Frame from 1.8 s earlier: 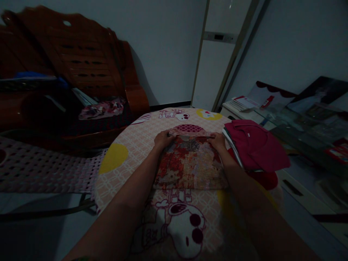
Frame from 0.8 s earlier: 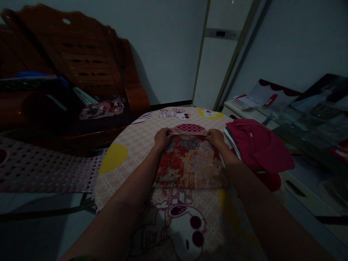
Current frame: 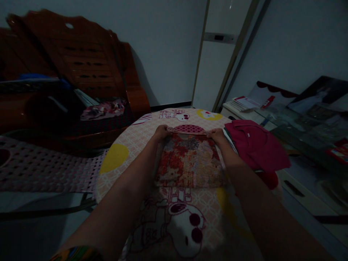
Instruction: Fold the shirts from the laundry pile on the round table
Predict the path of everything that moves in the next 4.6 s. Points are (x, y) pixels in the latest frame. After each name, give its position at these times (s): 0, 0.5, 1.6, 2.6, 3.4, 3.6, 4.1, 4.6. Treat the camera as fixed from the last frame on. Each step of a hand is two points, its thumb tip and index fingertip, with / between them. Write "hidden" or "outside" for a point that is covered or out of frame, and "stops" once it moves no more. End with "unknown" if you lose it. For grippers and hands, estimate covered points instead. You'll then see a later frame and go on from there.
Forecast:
pink floral patterned shirt: (190, 159) (191, 165) stops
left hand: (172, 135)/(169, 132) (171, 152)/(171, 144) (168, 167)/(172, 165) (177, 168)/(180, 166) (177, 164)/(179, 164) (177, 165)/(177, 166) (181, 160)/(186, 154) (182, 158)/(185, 151)
right hand: (207, 136)/(208, 135) (214, 154)/(214, 152) (208, 168)/(208, 167) (217, 158)/(221, 165) (215, 160)/(221, 165) (217, 161)/(222, 165) (211, 154)/(208, 154) (206, 158)/(204, 156)

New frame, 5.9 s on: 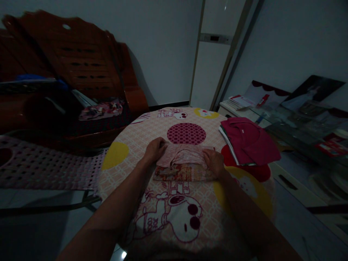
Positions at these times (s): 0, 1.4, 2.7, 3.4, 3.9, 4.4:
pink floral patterned shirt: (186, 162) (143, 134) (109, 146) stops
magenta shirt: (250, 140) (229, 127) (143, 142) (139, 141) (139, 141) hidden
green plaid shirt: hidden (259, 146) (245, 139) (203, 151) (151, 136) (124, 131)
white shirt with colorful print: hidden hidden hidden (251, 143) (242, 139) (144, 166)
left hand: (166, 146)/(166, 144) (124, 106)/(129, 103) (134, 126)/(131, 119) (190, 148)/(193, 149) (106, 98)/(109, 95) (174, 135)/(177, 122)
right hand: (204, 154)/(202, 152) (226, 127)/(222, 125) (247, 141)/(250, 138) (225, 138)/(223, 136) (251, 136)/(248, 136) (181, 162)/(178, 162)

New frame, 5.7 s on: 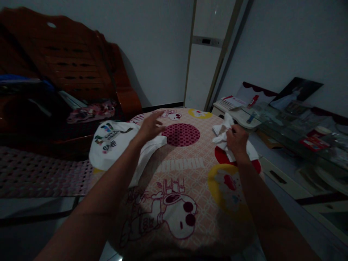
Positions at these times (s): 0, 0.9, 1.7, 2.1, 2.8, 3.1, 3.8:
plain white shirt: (228, 136) (142, 139) (131, 135) (125, 132) (112, 127) (72, 150) (72, 150)
white shirt with black lettering: (250, 151) (250, 151) (250, 151) (250, 151) (234, 141) (200, 142) hidden
gray shirt with white sleeves: hidden hidden hidden hidden hidden (247, 148) (235, 142)
left hand: (163, 127)/(162, 114) (96, 128)/(98, 121) (161, 146)/(163, 146) unknown
right hand: (228, 132)/(226, 133) (199, 149)/(200, 153) (203, 151)/(204, 154) (207, 149)/(206, 153) (238, 145)/(236, 144) (207, 135)/(206, 133) (237, 150)/(234, 149)

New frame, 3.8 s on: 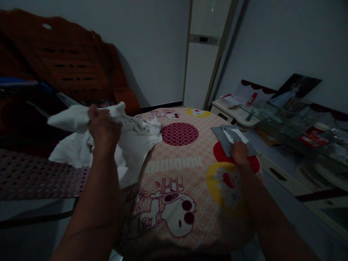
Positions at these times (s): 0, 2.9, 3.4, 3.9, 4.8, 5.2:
gray shirt with white sleeves: (234, 140) (194, 153) (174, 157) (186, 137) stops
right hand: (236, 148)/(233, 148) (199, 168)/(190, 162) (194, 161)/(191, 166) (205, 123)/(203, 116) (216, 136)/(217, 142) (216, 138)/(218, 141)

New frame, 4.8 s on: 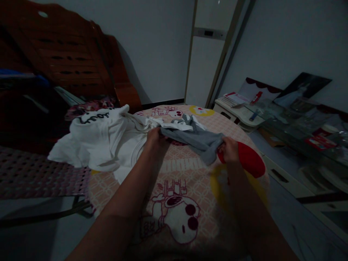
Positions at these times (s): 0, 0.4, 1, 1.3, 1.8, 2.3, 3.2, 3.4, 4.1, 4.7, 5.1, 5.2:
gray shirt with white sleeves: (191, 137) (191, 136) (192, 136) (196, 143) (195, 152) (193, 154) (194, 151) (192, 147) (194, 148) (195, 147) stops
left hand: (161, 127)/(165, 127) (159, 125)/(161, 128) (164, 125)/(162, 130) (161, 129)/(154, 133) (172, 131)/(173, 133) (179, 131)/(177, 126) (162, 119)/(161, 119) (158, 108)/(159, 108) (163, 117)/(161, 110) (161, 147)/(158, 140) (170, 157)/(168, 142) (170, 164)/(175, 153)
right hand: (221, 137)/(222, 143) (221, 139)/(223, 142) (223, 140)/(224, 142) (235, 142)/(236, 142) (224, 137)/(222, 140) (213, 128)/(211, 128) (222, 112)/(222, 111) (226, 110)/(228, 107) (217, 125)/(216, 121) (227, 153)/(226, 154) (233, 160)/(228, 154) (235, 159)/(230, 155)

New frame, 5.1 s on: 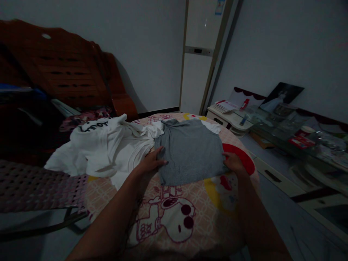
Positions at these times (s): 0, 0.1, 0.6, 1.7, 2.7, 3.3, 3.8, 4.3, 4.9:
gray shirt with white sleeves: (190, 151) (191, 151) (193, 151) (194, 150) (198, 149) (198, 148) (199, 149) (200, 149) (202, 151)
left hand: (165, 162)/(164, 148) (166, 168)/(170, 157) (164, 175)/(163, 174) (157, 140)/(159, 138) (173, 137)/(176, 131) (167, 134)/(166, 133) (173, 114)/(174, 114) (172, 127)/(173, 123) (178, 145)/(177, 139)
right hand: (225, 161)/(220, 156) (226, 161)/(222, 157) (232, 164)/(231, 165) (163, 185)/(163, 184) (179, 184)/(172, 186) (183, 182)/(183, 185) (188, 184)/(184, 186) (185, 181)/(189, 184) (179, 141)/(176, 137)

